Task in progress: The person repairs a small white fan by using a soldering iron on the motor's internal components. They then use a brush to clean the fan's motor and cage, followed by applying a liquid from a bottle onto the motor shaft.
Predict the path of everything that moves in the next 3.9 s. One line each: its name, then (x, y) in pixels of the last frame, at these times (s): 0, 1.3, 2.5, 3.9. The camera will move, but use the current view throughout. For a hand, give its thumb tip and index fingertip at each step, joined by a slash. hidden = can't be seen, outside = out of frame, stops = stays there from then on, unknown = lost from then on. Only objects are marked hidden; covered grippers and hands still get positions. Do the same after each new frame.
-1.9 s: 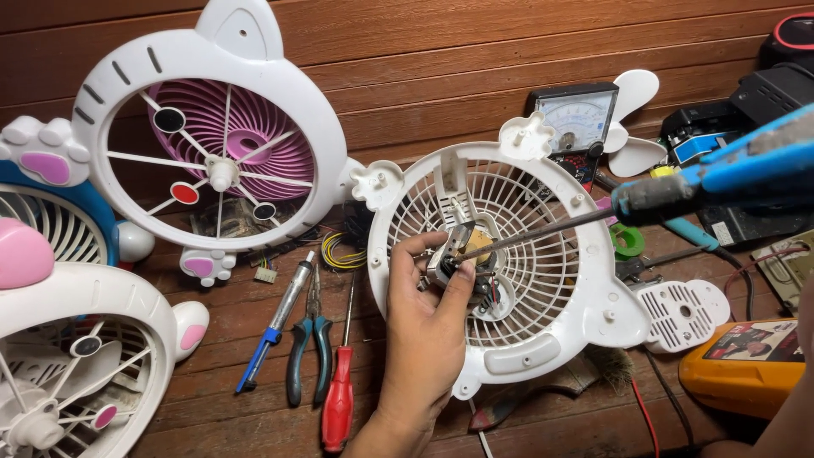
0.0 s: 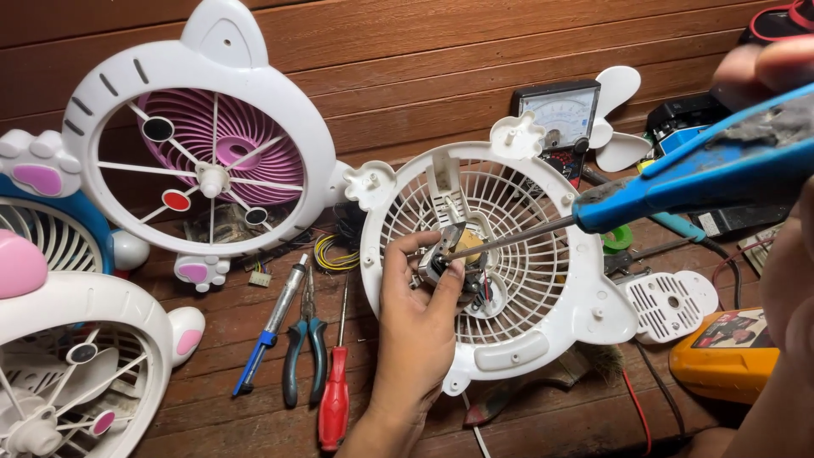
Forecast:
blue-handled screwdriver: (655, 193) (694, 131) (607, 192) (608, 185)
left hand: (457, 265)/(441, 239) (454, 258)/(439, 238) (445, 269)/(427, 241) (443, 266)/(424, 237)
right hand: (800, 225)/(780, 105) (733, 156)/outside (652, 187)/(791, 102) (650, 173)/(787, 87)

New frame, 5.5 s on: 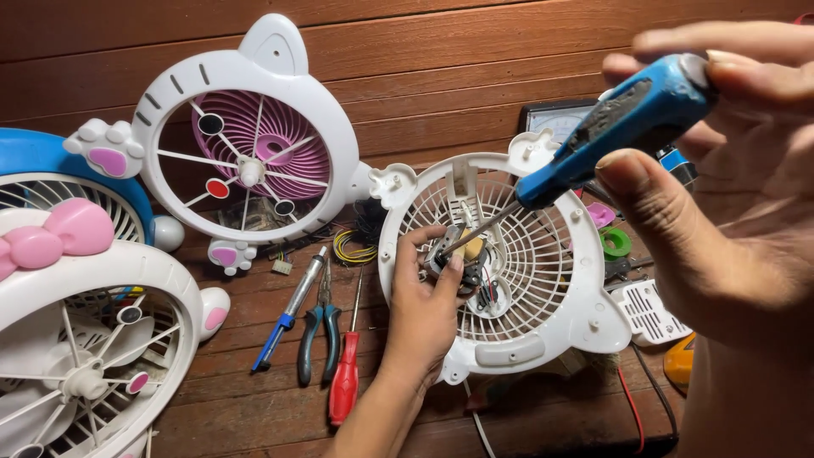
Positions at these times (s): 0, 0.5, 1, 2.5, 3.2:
blue-handled screwdriver: (585, 150) (644, 145) hidden (436, 390) (436, 390)
small fan motor: (460, 261) (455, 259) (445, 244) (457, 241) (463, 245)
long thin wooden stick: hidden hidden (791, 119) (791, 119) (769, 128)
left hand: (458, 258)/(446, 232) (455, 253)/(445, 232) (440, 234)/(436, 223) (434, 227)/(438, 224) (442, 229)/(443, 227)
right hand: (613, 164)/(733, 74) (679, 145)/(742, 55) unknown

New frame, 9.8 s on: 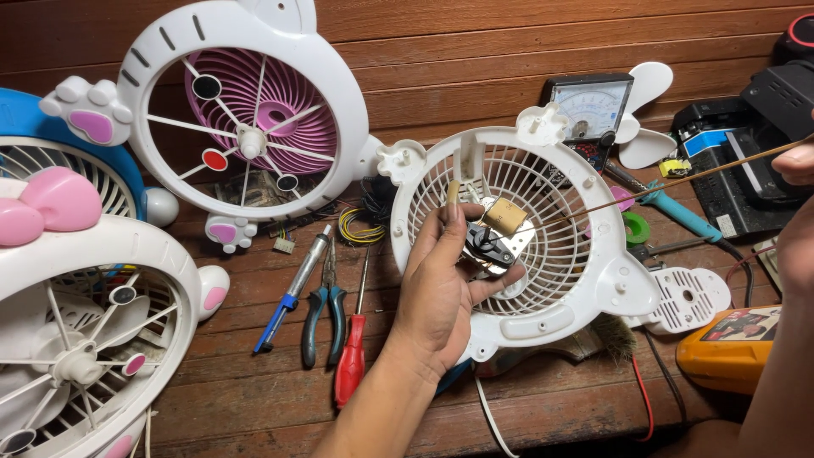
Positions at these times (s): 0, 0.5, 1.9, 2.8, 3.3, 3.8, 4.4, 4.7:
long thin wooden stick: hidden hidden (673, 176) (678, 174) (681, 171) stops

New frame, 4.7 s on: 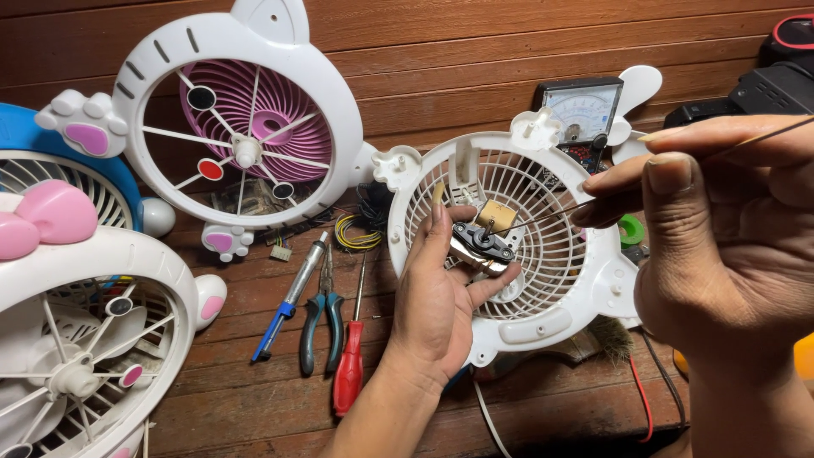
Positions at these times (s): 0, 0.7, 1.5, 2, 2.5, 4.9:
long thin wooden stick: (668, 172) (662, 173) (671, 173) (670, 177) (767, 120) (707, 120)
right hand: (672, 152)/(675, 140) (677, 149)/(673, 138) (695, 142)/(681, 131) (685, 147)/(676, 136) outside/(793, 91) unknown

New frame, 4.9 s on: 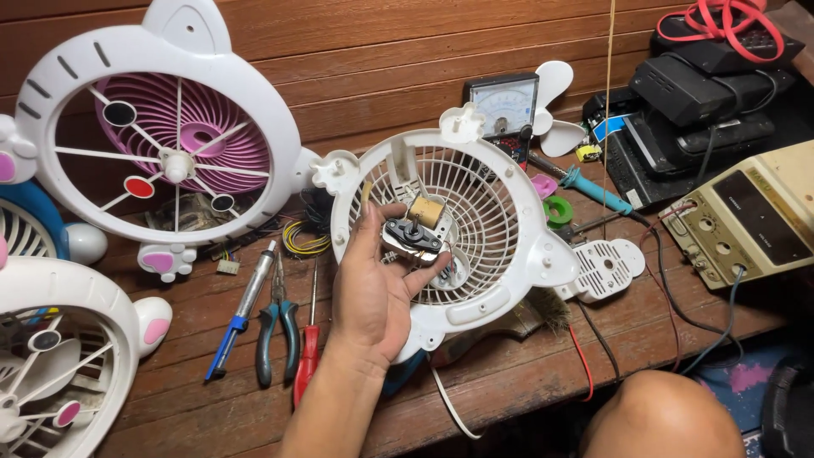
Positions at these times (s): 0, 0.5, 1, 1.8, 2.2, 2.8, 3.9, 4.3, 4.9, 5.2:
left hand: (369, 206)/(405, 211) (363, 204)/(402, 212) (383, 197)/(413, 193) (395, 197)/(424, 204) (420, 214)/(422, 204) (415, 215)/(419, 206) (416, 219)/(421, 211) stops

